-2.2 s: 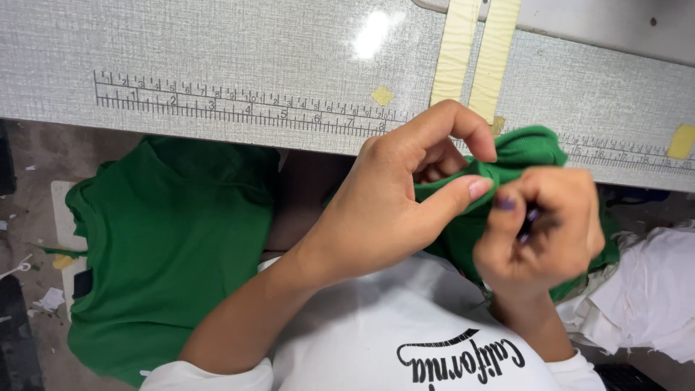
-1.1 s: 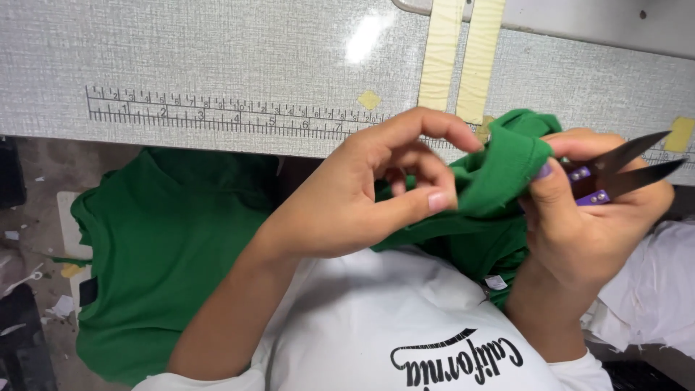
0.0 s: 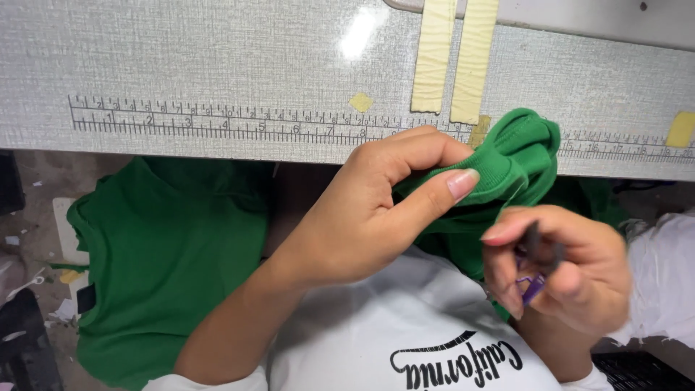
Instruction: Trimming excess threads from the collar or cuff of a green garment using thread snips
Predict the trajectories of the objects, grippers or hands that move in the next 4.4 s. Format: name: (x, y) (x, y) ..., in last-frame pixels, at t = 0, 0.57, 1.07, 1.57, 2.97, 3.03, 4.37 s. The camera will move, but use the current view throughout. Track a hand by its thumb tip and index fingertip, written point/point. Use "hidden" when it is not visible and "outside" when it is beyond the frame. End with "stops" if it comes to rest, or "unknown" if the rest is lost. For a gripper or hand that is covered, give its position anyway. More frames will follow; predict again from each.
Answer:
green T-shirt: (494, 190) (494, 188) (498, 191) (499, 209) (504, 196) stops
purple thread snips: (538, 266) (522, 253) (522, 252) (636, 231) (526, 258) (524, 257) (524, 262)
left hand: (469, 174)/(474, 189) (469, 178)/(479, 192) (477, 185)/(477, 204) (469, 185)/(465, 204) (475, 191)/(478, 209) (475, 190)/(478, 207) (481, 198)/(478, 216)
right hand: (572, 270)/(503, 228) (551, 225)/(468, 232) (557, 229)/(476, 236) (672, 224)/(605, 214) (549, 230)/(471, 234) (549, 227)/(470, 234) (549, 236)/(469, 240)

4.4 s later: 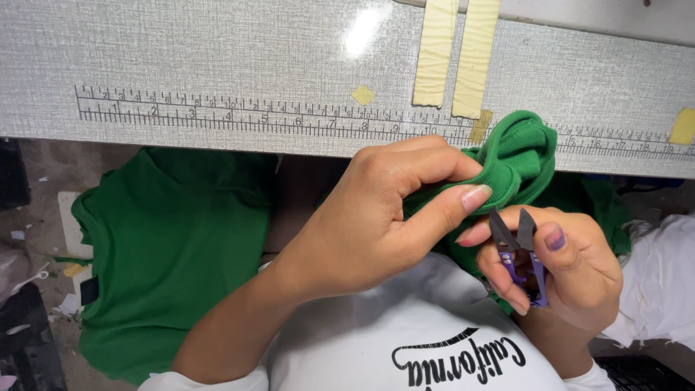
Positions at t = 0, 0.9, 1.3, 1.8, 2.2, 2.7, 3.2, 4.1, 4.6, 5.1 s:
green T-shirt: (502, 192) (498, 196) (493, 176) (476, 199) (480, 204) (475, 204) (466, 196) (491, 200) (494, 199) (496, 204)
purple thread snips: (521, 256) (575, 242) (524, 229) (597, 210) (619, 208) (576, 200) (559, 174) (676, 143) (661, 157) (642, 167)
left hand: (477, 190)/(475, 208) (480, 189)/(470, 206) (474, 179)/(446, 205) (466, 170)/(438, 197) (449, 162)/(429, 192) (452, 144)/(454, 169) (445, 138)/(428, 157) (403, 186)/(417, 206) (438, 160)/(424, 189) (475, 175)/(479, 180)
right hand: (546, 229)/(468, 235) (516, 206)/(510, 231) (520, 176)/(523, 184) (529, 202)/(526, 209) (565, 190)/(538, 210) (511, 171)/(529, 143) (501, 147)/(514, 135) (637, 86)/(616, 98) (640, 99)/(617, 106) (603, 108)/(593, 104)

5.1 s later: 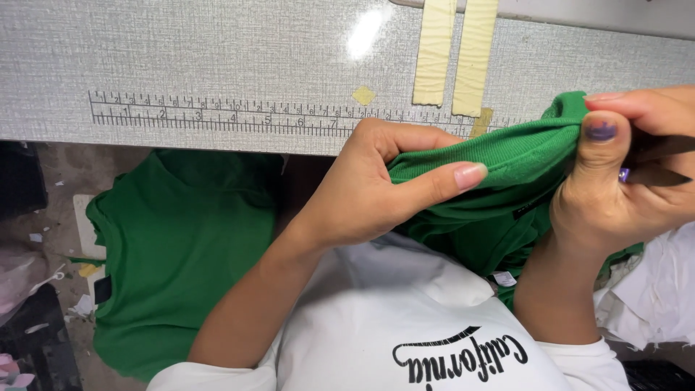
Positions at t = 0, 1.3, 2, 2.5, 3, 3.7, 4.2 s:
green T-shirt: (500, 201) (512, 172) (515, 173) (508, 190) (511, 188) (507, 201) (515, 185)
purple thread snips: (646, 163) (528, 238) (516, 238) (555, 253) (549, 251) (617, 249) (564, 248)
left hand: (477, 172)/(482, 178) (489, 180)/(491, 193) (498, 188)/(492, 218) (485, 190)/(501, 182) (488, 194)/(506, 188) (491, 194)/(499, 194) (498, 200)/(500, 201)
right hand: (605, 104)/(596, 100) (559, 210)/(490, 209) (532, 216)/(490, 230) (595, 223)/(509, 238) (575, 215)/(499, 231) (628, 277)/(572, 206) (542, 194)/(544, 202)

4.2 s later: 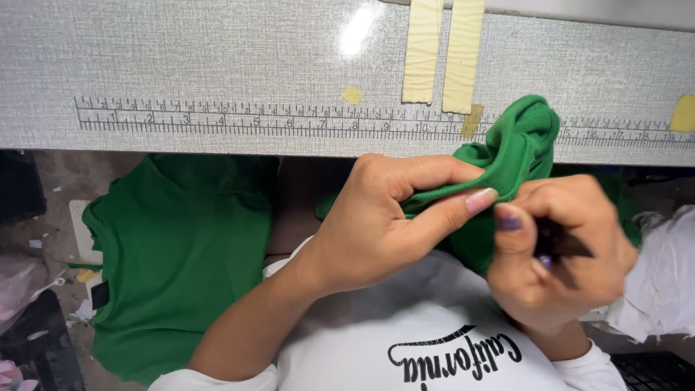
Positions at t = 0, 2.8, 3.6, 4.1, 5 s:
green T-shirt: (502, 182) (545, 211) (470, 207) (471, 216) (470, 234)
purple thread snips: (554, 244) hidden (544, 237) (542, 258) (543, 260)
left hand: (485, 198)/(488, 199) (499, 158)/(510, 175) (502, 168)/(511, 180) (501, 174)/(487, 196) (508, 187)/(495, 209)

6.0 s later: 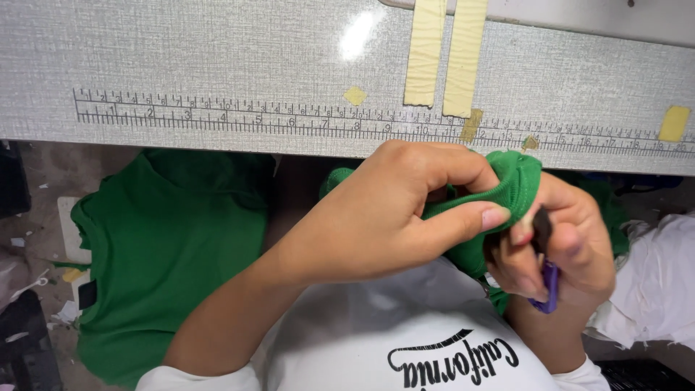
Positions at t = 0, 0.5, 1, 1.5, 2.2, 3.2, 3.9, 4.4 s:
green T-shirt: (478, 241) (472, 224) (466, 235) (465, 236) (466, 240) (481, 233) (473, 225) (455, 216)
purple thread snips: (545, 266) (534, 272) (535, 268) (535, 269) (534, 273) (544, 273) (536, 249) (520, 237)
left hand: (500, 209)/(463, 225) (505, 181)/(478, 208) (515, 201)/(509, 227) (515, 195)/(476, 234) (520, 208)/(505, 223) (510, 199)/(511, 213) (508, 176)/(488, 198) (489, 157)/(471, 181)
right hand: (569, 235)/(523, 237) (561, 246)/(496, 241) (554, 232)/(488, 241) (553, 233)/(488, 243) (563, 240)/(492, 247) (587, 258)/(508, 251) (576, 217)/(502, 218) (548, 196)/(483, 210)

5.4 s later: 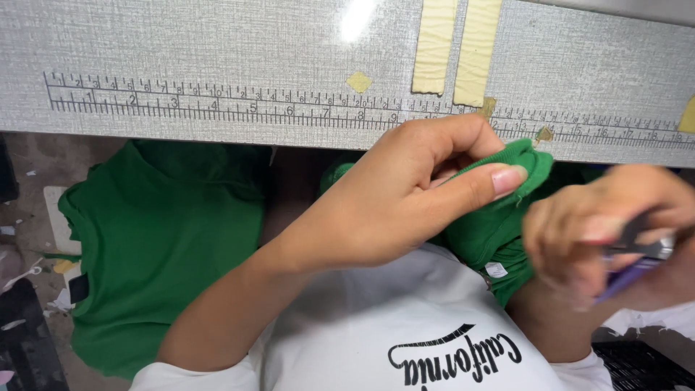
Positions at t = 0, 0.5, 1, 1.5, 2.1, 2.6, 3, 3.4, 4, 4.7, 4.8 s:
green T-shirt: (494, 223) (478, 227) (478, 229) (500, 222) (486, 224) (501, 219) (506, 217) (508, 210) (505, 217) (508, 224) (509, 225)
purple thread snips: (635, 258) (540, 251) (544, 250) (659, 268) (576, 241) (640, 208) (644, 175) (575, 263) (569, 259) (571, 264) (572, 265)
left hand: (514, 175)/(471, 194) (516, 178)/(477, 202) (518, 177)/(478, 200) (512, 178)/(467, 198) (518, 177)/(470, 195) (511, 171)/(468, 194) (498, 188)/(447, 211) (506, 172)/(517, 187) (511, 181)/(542, 186) (513, 190)/(542, 198) (512, 191)/(546, 196)
right hand: (675, 232)/(574, 236) (573, 226)/(503, 224) (579, 221)/(505, 224) (668, 261)/(605, 265) (531, 194)/(533, 200) (636, 154)/(589, 170) (594, 146)/(595, 136) (627, 255)/(575, 207) (611, 228)/(555, 205) (607, 232)/(553, 220) (606, 233)/(552, 220)

